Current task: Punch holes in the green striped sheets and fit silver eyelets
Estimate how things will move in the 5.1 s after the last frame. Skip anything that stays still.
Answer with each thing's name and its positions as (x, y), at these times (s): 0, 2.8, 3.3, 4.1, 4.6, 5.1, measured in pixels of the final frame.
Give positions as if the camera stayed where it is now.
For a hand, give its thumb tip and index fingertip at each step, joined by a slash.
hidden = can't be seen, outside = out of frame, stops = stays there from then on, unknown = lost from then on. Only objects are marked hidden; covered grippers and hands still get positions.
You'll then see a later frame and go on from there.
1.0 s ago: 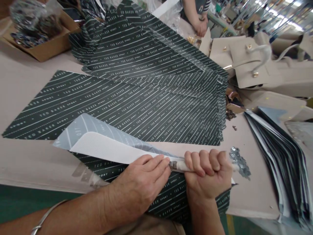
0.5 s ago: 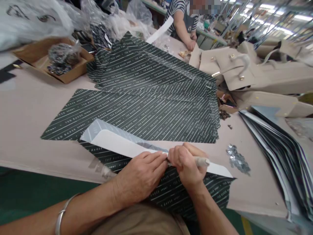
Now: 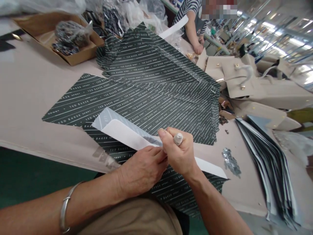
white-handled hand tool: (175, 140) (224, 144) stops
green striped sheet with white backing strip: (156, 163) outside (286, 164) stops
green striped sheet with white backing strip: (132, 110) (132, 110) (132, 110) (126, 117) (145, 168) (145, 165)
right hand: (160, 131)/(176, 150) (296, 151)/(298, 151) (228, 131)/(226, 132) (239, 145)/(233, 143) (175, 147)/(171, 148) (164, 145)/(161, 146)

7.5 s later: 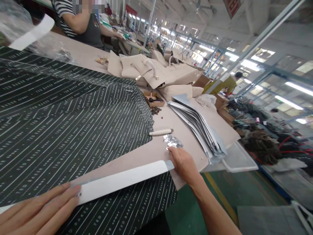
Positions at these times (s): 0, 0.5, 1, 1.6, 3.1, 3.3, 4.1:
white-handled hand tool: (161, 132) (161, 132) (161, 132) (161, 132) (159, 131) (171, 125) (123, 179)
green striped sheet with white backing strip: (98, 202) (82, 217) outside outside hidden outside outside
small silver eyelet washer: hidden hidden hidden (160, 151) hidden (73, 206) (64, 213)
right hand: (172, 153)/(168, 151) (174, 157)/(172, 151) (171, 157)/(169, 152) (155, 156)/(160, 145) (154, 133)/(153, 132) (171, 120)/(169, 119) (128, 152)/(130, 174)

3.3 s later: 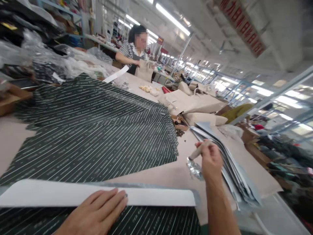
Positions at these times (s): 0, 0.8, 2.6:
white-handled hand tool: (200, 150) (155, 188) (116, 182)
green striped sheet with white backing strip: (108, 212) (95, 225) (94, 223)
right hand: (203, 146)/(200, 144) (168, 164)/(167, 184) (86, 186)/(104, 200)

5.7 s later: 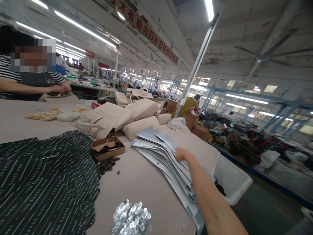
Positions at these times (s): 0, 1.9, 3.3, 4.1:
green striped sheet with white backing strip: (44, 202) (44, 202) outside hidden

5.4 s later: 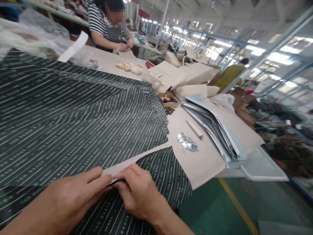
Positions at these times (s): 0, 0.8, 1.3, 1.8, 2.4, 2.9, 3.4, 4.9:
white-handled hand tool: (194, 129) (194, 129) (194, 129) (194, 129) (194, 129) (194, 129) (193, 127) (131, 176)
green striped sheet with white backing strip: (112, 199) hidden hidden (111, 191) (104, 209) (104, 203) (115, 195) (112, 204)
right hand: (119, 183)/(113, 183) (183, 153)/(180, 151) (188, 155)/(184, 154) (181, 148)/(178, 152) (120, 174)/(122, 181) (139, 145)/(137, 143) (193, 123)/(194, 124) (95, 173)/(96, 184)

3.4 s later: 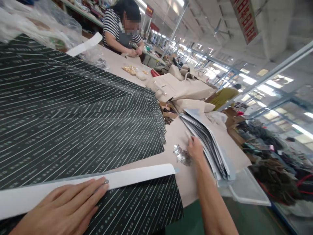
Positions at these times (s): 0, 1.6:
white-handled hand tool: (191, 140) (127, 186)
left hand: (95, 202)/(115, 186) (94, 208)/(108, 191)
right hand: (192, 137)/(193, 138) (92, 179)/(89, 192)

